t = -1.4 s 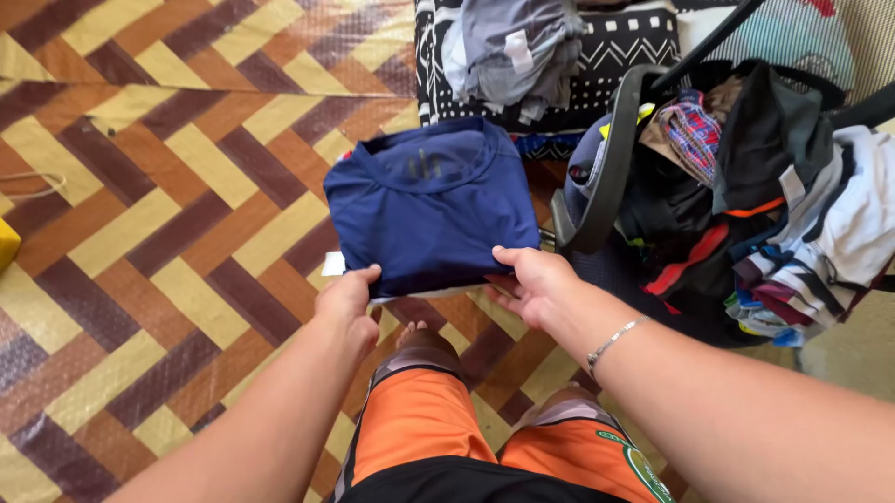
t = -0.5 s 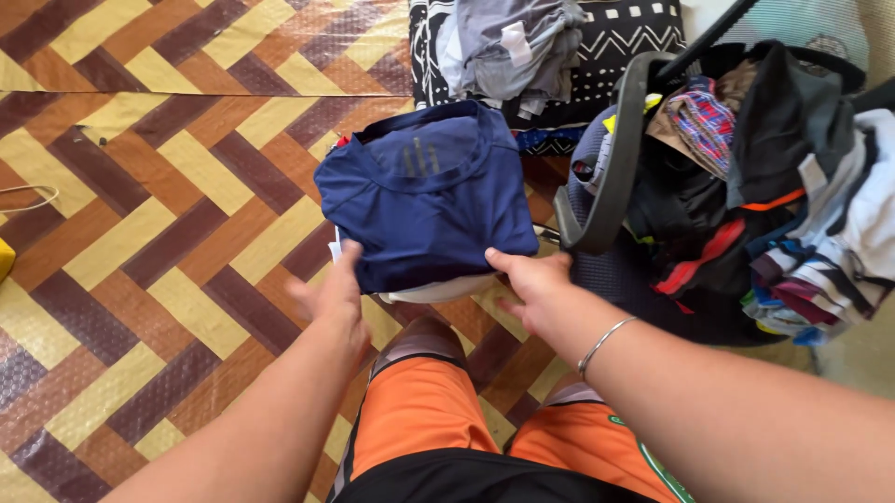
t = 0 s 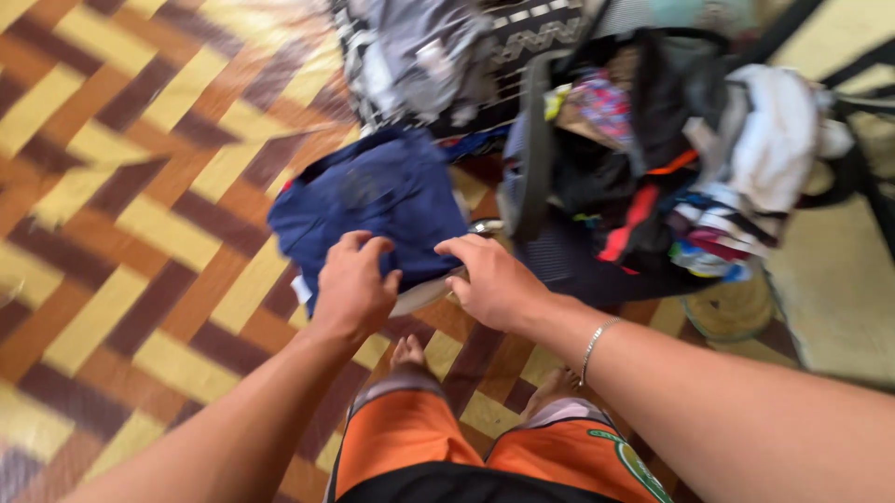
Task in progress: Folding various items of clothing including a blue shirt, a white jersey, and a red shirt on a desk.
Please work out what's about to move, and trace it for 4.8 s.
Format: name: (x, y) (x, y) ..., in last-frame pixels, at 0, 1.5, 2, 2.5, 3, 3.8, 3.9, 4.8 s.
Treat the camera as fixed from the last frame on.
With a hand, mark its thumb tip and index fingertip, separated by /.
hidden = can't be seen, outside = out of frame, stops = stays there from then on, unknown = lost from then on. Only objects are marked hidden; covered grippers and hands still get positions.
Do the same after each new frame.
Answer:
white sleeveless jersey with black trim: (766, 147) (764, 120) outside outside outside outside outside outside
left hand: (396, 274)/(387, 247) (772, 216)/(707, 185) (870, 180)/(872, 135) outside outside outside outside outside
right hand: (450, 281)/(440, 249) (878, 135)/(843, 125) outside unknown

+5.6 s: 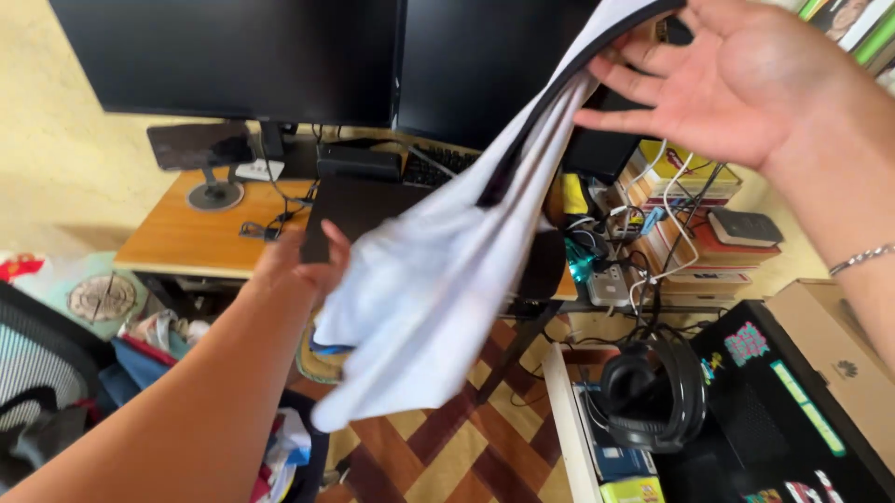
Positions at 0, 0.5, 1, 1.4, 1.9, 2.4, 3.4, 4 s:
white sleeveless jersey with black trim: (441, 272) (594, 187) (574, 186) (518, 198) (443, 175) (408, 106) (411, 211) (387, 210)
left hand: (300, 236)/(314, 247) (496, 237)/(507, 260) (472, 224)/(477, 227) (305, 145)/(317, 145) (152, 88)/(180, 78) (104, 59)/(143, 55) (195, 239)/(208, 249) (223, 216)/(211, 236)
right hand: outside outside outside (788, 76)/(766, 83) (727, 75)/(708, 62) (703, 73)/(681, 74) (600, 241)/(607, 250) (471, 237)/(474, 212)

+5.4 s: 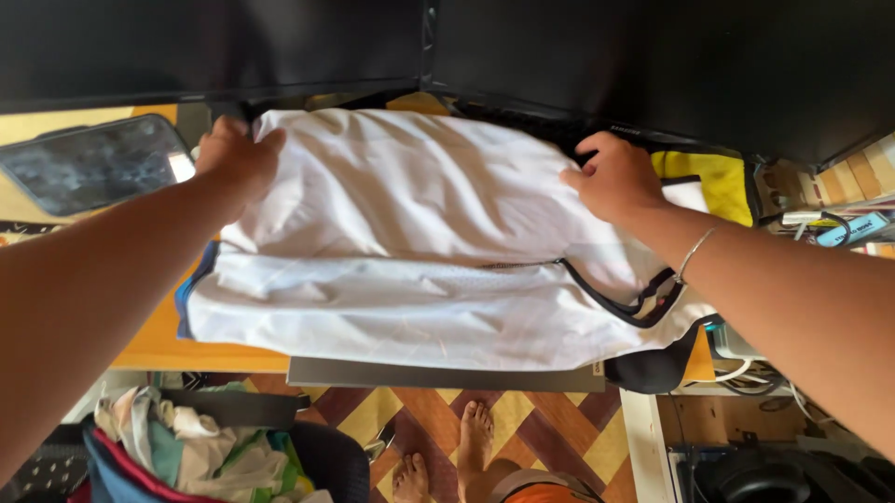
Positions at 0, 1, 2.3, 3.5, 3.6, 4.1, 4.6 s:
white sleeveless jersey with black trim: (434, 245) (439, 253) (438, 238) (454, 275) (454, 275) (474, 258) (476, 259)
left hand: (285, 131)/(251, 126) (259, 151)/(266, 185) (223, 101)/(223, 106) (360, 228)/(353, 203) (485, 266)/(492, 245) (586, 255)/(585, 208) (568, 258)/(570, 251)
right hand: (562, 171)/(584, 146) (535, 188)/(539, 176) (569, 129)/(576, 119) (661, 272)/(666, 268) (696, 260)/(707, 250) (677, 192)/(684, 171) (709, 256)/(698, 236)

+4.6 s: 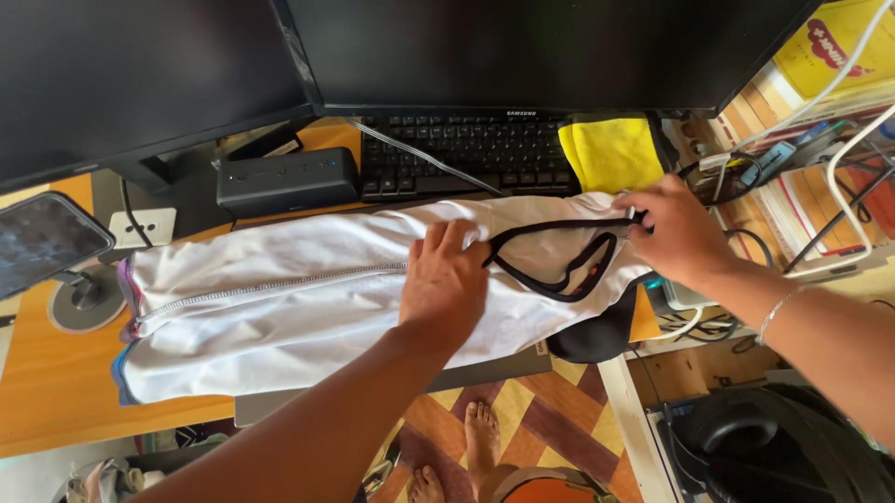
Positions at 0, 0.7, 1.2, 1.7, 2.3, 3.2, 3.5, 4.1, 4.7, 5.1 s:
white sleeveless jersey with black trim: (385, 293) (379, 300) (374, 319) (359, 310) (384, 304) (400, 310) (441, 296) (443, 272) (502, 275) (508, 237)
left hand: (482, 269)/(484, 261) (553, 261)/(539, 227) (177, 428)/(137, 464) (123, 326)/(145, 363) (120, 303)/(125, 330) (413, 300)/(378, 260) (467, 377)/(431, 295) (569, 267)/(562, 219) (605, 181)/(603, 175) (575, 95)/(573, 92)
right hand: (632, 232)/(617, 214) (646, 234)/(656, 222) (474, 277)/(487, 232) (305, 432)/(289, 360) (318, 425)/(301, 361) (450, 302)/(447, 284) (620, 310)/(620, 304) (621, 269)/(644, 268) (650, 249)/(658, 252) (705, 188)/(690, 169)

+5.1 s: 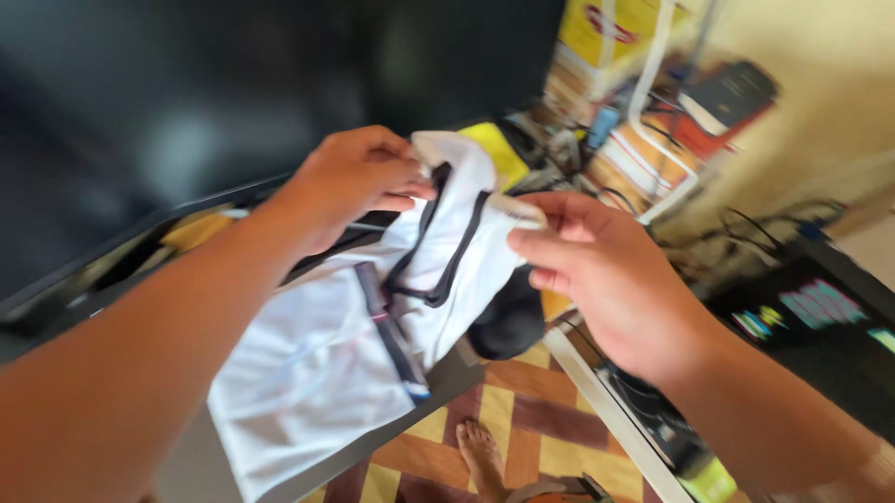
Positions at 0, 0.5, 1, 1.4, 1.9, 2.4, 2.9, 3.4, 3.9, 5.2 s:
white sleeveless jersey with black trim: (378, 314) (248, 447) (248, 467) (255, 463) (255, 478) (265, 484) (279, 478) outside outside outside
left hand: (413, 169)/(414, 164) (116, 435)/(131, 432) (201, 453)/(188, 460) (278, 499)/outside outside outside outside outside outside outside
right hand: (519, 235)/(513, 216) outside/(199, 480) (334, 466)/(319, 421) (365, 419)/(375, 375) (374, 437)/(388, 421) (400, 464)/(411, 456) (387, 450)/(397, 451) outside/(370, 502) outside outside

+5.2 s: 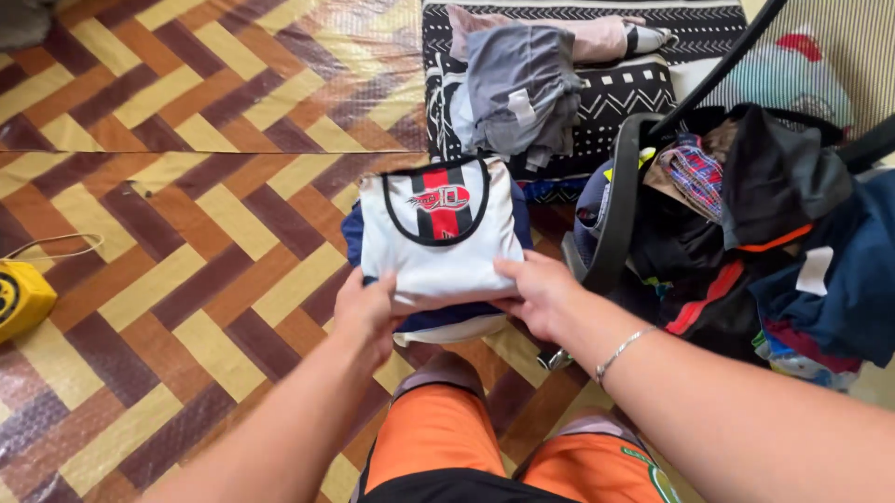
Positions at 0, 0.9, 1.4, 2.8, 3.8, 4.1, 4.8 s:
white sleeveless jersey with black trim: (441, 233) (445, 254) (445, 254) hidden hidden hidden hidden
steel blue garment with white tag: (832, 279) (832, 279) (832, 279) outside outside outside outside
left hand: (394, 272)/(393, 260) (577, 258)/(584, 253) (816, 304)/(802, 294) outside outside outside outside
right hand: (496, 260)/(493, 254) (686, 301)/(674, 294) (834, 322)/(832, 312) outside unknown

